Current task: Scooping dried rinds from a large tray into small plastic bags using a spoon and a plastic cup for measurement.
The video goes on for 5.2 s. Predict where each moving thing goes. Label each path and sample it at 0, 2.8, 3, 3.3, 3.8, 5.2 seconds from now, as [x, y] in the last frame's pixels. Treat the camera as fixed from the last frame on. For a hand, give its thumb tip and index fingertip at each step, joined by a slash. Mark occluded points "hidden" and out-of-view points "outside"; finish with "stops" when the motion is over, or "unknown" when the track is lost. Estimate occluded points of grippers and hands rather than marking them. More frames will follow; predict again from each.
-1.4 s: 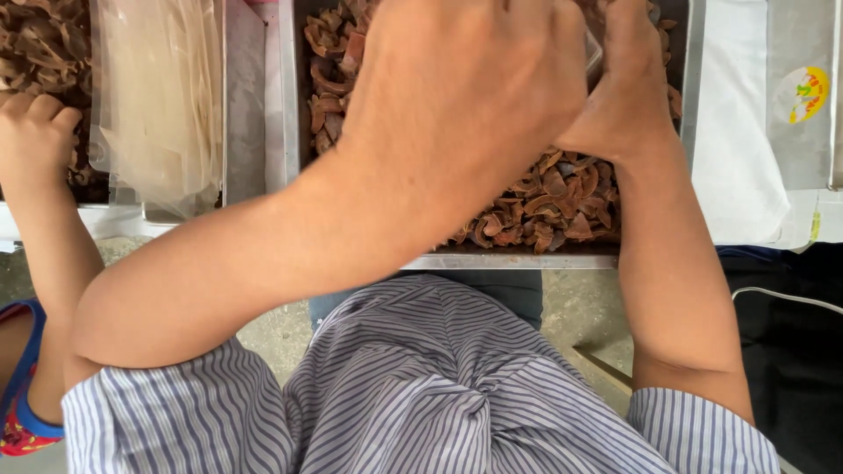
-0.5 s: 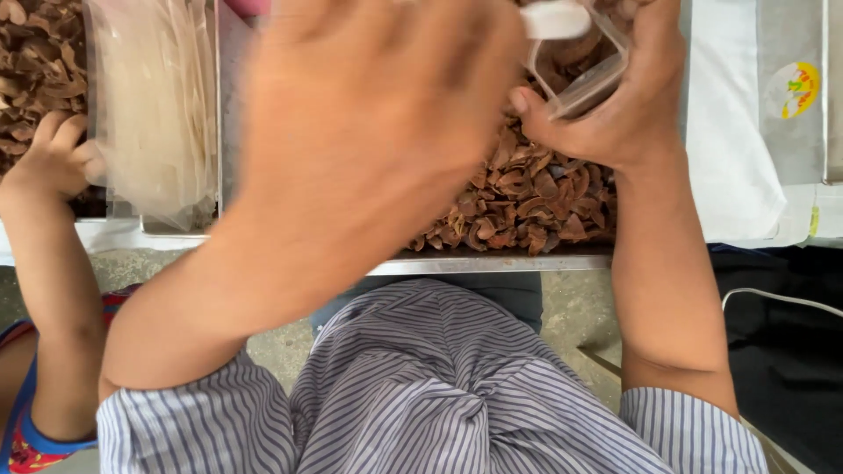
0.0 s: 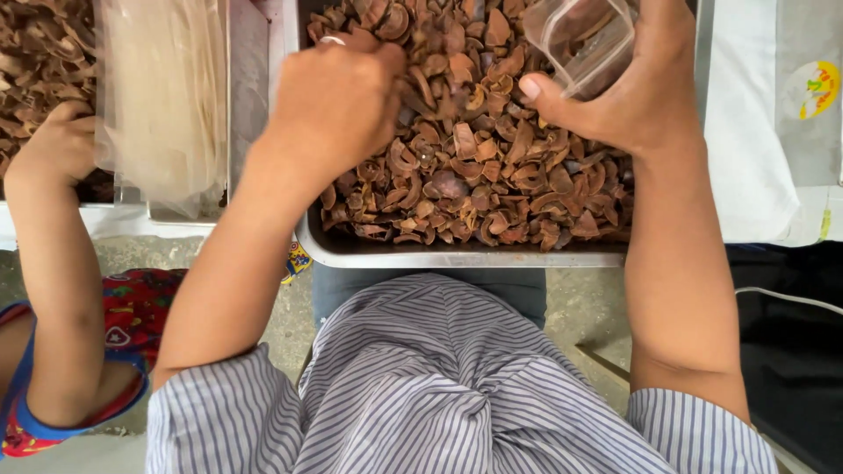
white plastic spoon: hidden hidden [510, 16] [547, 19] [625, 25] [459, 105]
small clear plastic bag: hidden hidden [572, 49] [601, 47] [620, 45] [603, 34]

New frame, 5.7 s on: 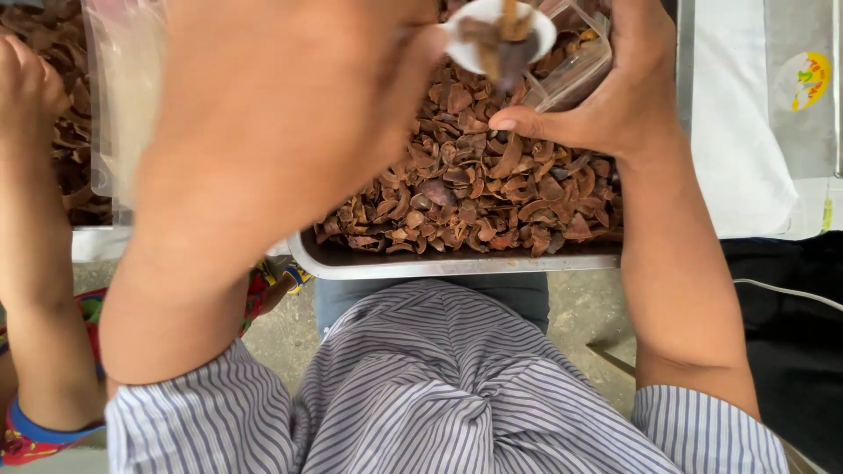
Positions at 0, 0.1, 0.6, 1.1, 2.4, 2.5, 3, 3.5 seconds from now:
white plastic spoon: [461, 36] [540, 3] [602, 12] [583, 63] hidden hidden hidden [14, 112]
small clear plastic bag: [579, 50] [578, 53] [629, 61] [698, 34] hidden hidden hidden hidden
left hand: [405, 38]/[386, 36] [219, 107]/[243, 90] [77, 82]/[93, 69] [563, 98]/[506, 40] [86, 90]/[95, 97] [89, 104]/[94, 104] [28, 103]/[40, 97] [105, 119]/[75, 105]

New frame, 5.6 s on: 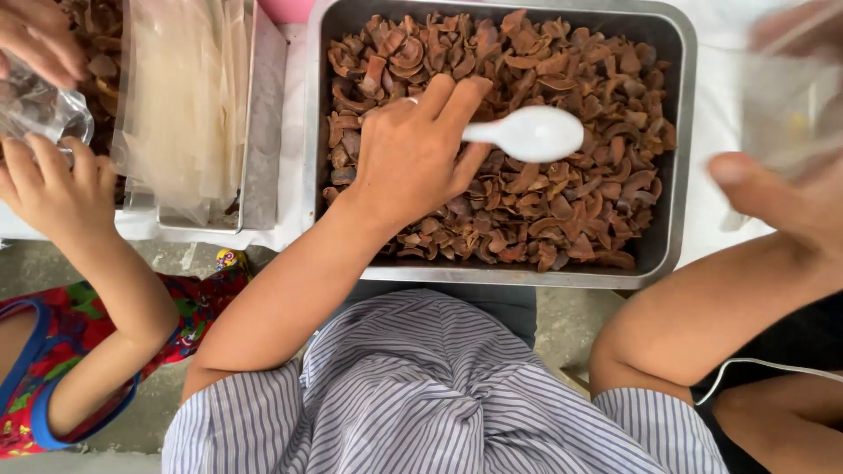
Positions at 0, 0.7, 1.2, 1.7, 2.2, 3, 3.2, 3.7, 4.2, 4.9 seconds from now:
white plastic spoon: [514, 133] [540, 170] [461, 119] [427, 99] [460, 108] [540, 43] [408, 56] [442, 95] [447, 86] [443, 31]
small clear plastic bag: [788, 95] [652, 56] [612, 78] [591, 85] [584, 84] [577, 83] [576, 86] [579, 85] [580, 80] [596, 75]
left hand: [488, 131]/[478, 90] [535, 162]/[542, 146] [441, 109]/[457, 95] [411, 92]/[389, 86] [453, 102]/[440, 107] [473, 33]/[501, 30] [367, 44]/[382, 17] [430, 93]/[419, 82] [427, 82]/[415, 86] [370, 20]/[395, 32]
right hand: [716, 151]/[766, 37] [604, 102]/[637, 14] [566, 128]/[633, 14] [552, 119]/[609, 30] [547, 125]/[594, 30] [539, 130]/[597, 23] [540, 125]/[590, 34] [543, 125]/[592, 35] [539, 131]/[595, 21] [551, 115]/[607, 27]

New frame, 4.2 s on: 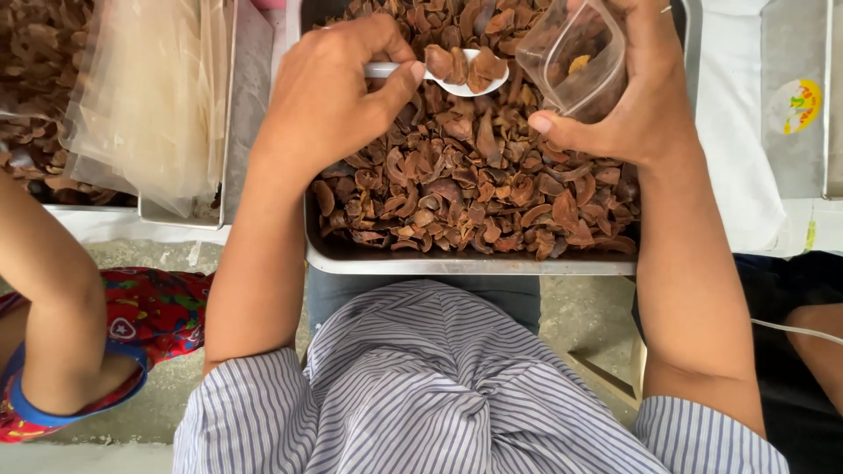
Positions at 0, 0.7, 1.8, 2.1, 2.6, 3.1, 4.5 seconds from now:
white plastic spoon: [432, 71] [422, 12] [489, 116] [447, 61] [432, 40] [483, 114] [446, 91]
small clear plastic bag: [573, 58] [590, 51] [585, 59] [575, 63] [571, 58] stops
left hand: [410, 68]/[399, 73] [343, 4]/[370, 16] [468, 104]/[464, 106] [413, 55]/[396, 52] [392, 27]/[394, 29] [467, 112]/[461, 116] [418, 83]/[414, 93]
right hand: [532, 115]/outside [544, 97]/outside [545, 106]/[594, 1] [538, 109]/[589, 3] [541, 99]/outside [538, 105]/[586, 6] [529, 111]/outside

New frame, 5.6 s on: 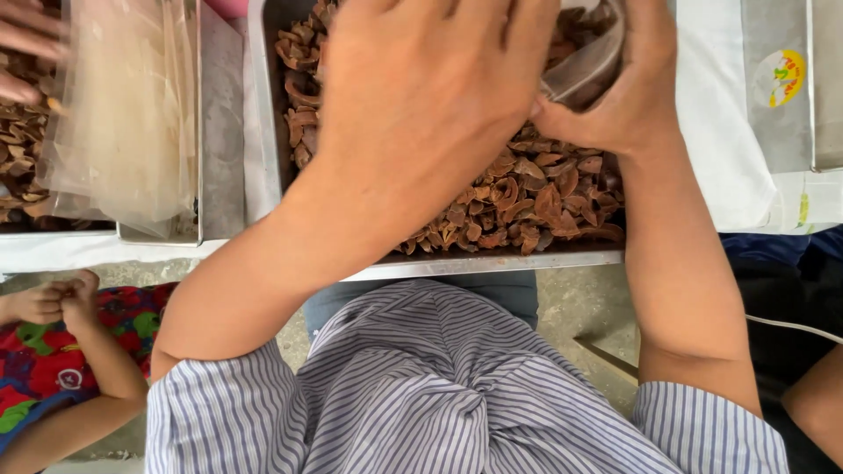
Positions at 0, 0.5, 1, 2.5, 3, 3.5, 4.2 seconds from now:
white plastic spoon: [572, 4] [562, 57] [370, 50] [524, 21] [421, 96] [433, 99] [515, 33]
small clear plastic bag: [582, 55] [602, 66] [571, 56] [550, 63] [601, 46] [576, 50] [550, 62]
left hand: outside/[504, 23] [495, 23]/[485, 68] [338, 39]/[332, 51] [441, 15]/[463, 11] [384, 90]/[385, 100] [416, 101]/[417, 103] outside/[464, 1]
right hand: [527, 93]/outside [540, 104]/[602, 1] [526, 102]/outside [500, 110]/outside [555, 88]/outside [537, 99]/outside [503, 111]/outside

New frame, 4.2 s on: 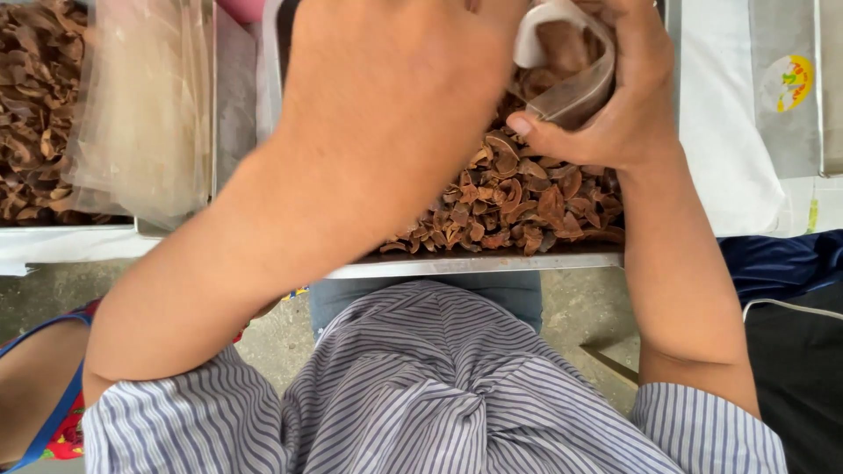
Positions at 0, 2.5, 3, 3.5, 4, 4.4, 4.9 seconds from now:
white plastic spoon: [529, 37] hidden [216, 141] [212, 148] [157, 199] [388, 172] [467, 169]
small clear plastic bag: hidden hidden [127, 67] [132, 65] [164, 78] [511, 71] [572, 139]
right hand: [516, 114]/outside [631, 14]/outside [613, 27]/outside [595, 25]/outside [585, 30]/outside [657, 96]/[580, 0] [585, 89]/[586, 105]

